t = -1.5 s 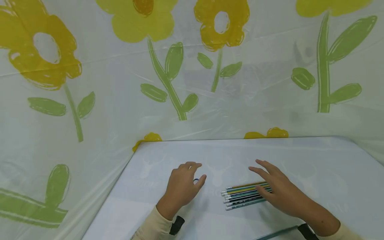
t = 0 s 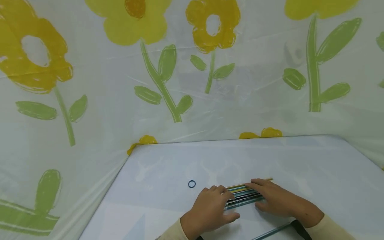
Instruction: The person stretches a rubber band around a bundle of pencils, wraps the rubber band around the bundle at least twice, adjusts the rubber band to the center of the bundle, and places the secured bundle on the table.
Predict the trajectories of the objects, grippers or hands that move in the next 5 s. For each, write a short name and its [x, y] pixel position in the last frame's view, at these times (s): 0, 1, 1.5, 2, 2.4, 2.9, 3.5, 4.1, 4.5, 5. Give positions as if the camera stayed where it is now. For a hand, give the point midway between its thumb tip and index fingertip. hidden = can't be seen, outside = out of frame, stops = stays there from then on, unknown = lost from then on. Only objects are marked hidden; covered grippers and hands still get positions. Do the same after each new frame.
teal pencil: [271, 232] [269, 233] [265, 229] [254, 217] [251, 213] [249, 211] stops
left hand: [237, 209] outside [235, 237] [228, 224] [227, 218] [223, 204] stops

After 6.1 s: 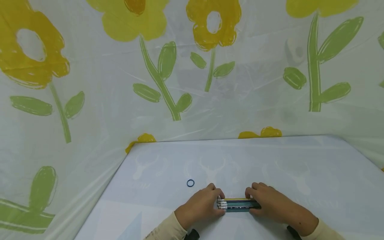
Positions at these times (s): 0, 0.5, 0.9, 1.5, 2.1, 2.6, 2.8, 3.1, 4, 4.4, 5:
bundle of pencils: [248, 205] [248, 205] [248, 205] [248, 205] [249, 205] [250, 206] [250, 206] [250, 206] [253, 208] [254, 208] [258, 207]
right hand: [248, 209] [248, 210] [247, 210] [249, 209] [250, 211] [251, 212] [251, 212] [251, 212] [254, 213] stops

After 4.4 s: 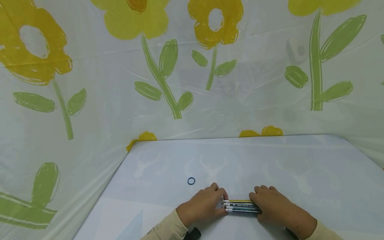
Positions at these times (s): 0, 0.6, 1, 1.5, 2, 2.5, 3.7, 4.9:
bundle of pencils: [255, 207] [259, 205] [260, 200] [262, 190] [258, 196] stops
left hand: [227, 209] [227, 209] [227, 207] [225, 174] [219, 169] [222, 172] [226, 175] [228, 178]
right hand: [255, 213] [256, 210] [256, 204] [256, 191] [252, 198] [250, 198] stops

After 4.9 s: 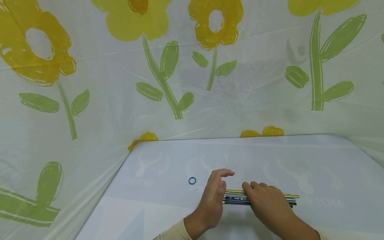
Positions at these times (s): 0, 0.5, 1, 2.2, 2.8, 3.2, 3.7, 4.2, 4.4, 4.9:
blue rubber band: [192, 181] hidden hidden [190, 179] [191, 178] [195, 177] [209, 185] [215, 195] stops
left hand: [229, 177] [220, 174] [198, 179] [188, 185] [187, 180] [193, 183] [205, 191] [209, 196] [210, 195] [213, 195]

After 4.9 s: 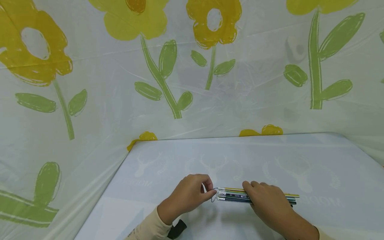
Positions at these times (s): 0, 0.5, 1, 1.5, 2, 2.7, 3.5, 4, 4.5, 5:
bundle of pencils: [258, 196] [258, 197] [259, 194] [260, 194] [260, 194] [260, 194] [262, 191] [262, 190] [263, 186] [263, 184]
blue rubber band: [215, 194] [221, 189] [222, 190] [224, 190] [226, 190] [229, 193] [230, 190] [232, 189] stops
left hand: [212, 194] [216, 193] [218, 193] [221, 197] [224, 202] [229, 208] [229, 205] [233, 205] [234, 207] [236, 209]
right hand: [248, 199] [248, 198] [249, 196] [249, 196] [249, 196] [249, 197] [250, 193] [250, 193] [253, 188] [254, 185]

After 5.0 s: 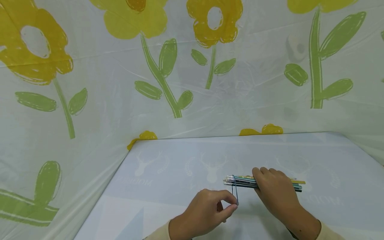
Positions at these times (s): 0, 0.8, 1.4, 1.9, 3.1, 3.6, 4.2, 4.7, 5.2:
bundle of pencils: [263, 183] [263, 180] [258, 185] [256, 190] [260, 193] [261, 194] [265, 185] [263, 187] [262, 187]
blue rubber band: [235, 189] [233, 182] [227, 186] [229, 192] [227, 191] [227, 190] [231, 180] [229, 183] [229, 184]
left hand: [237, 208] [226, 191] [218, 180] [223, 185] [220, 190] [224, 189] [224, 182] [224, 183] [230, 186]
right hand: [254, 184] [251, 177] [248, 185] [241, 188] [252, 195] [251, 197] [254, 187] [251, 189] [251, 190]

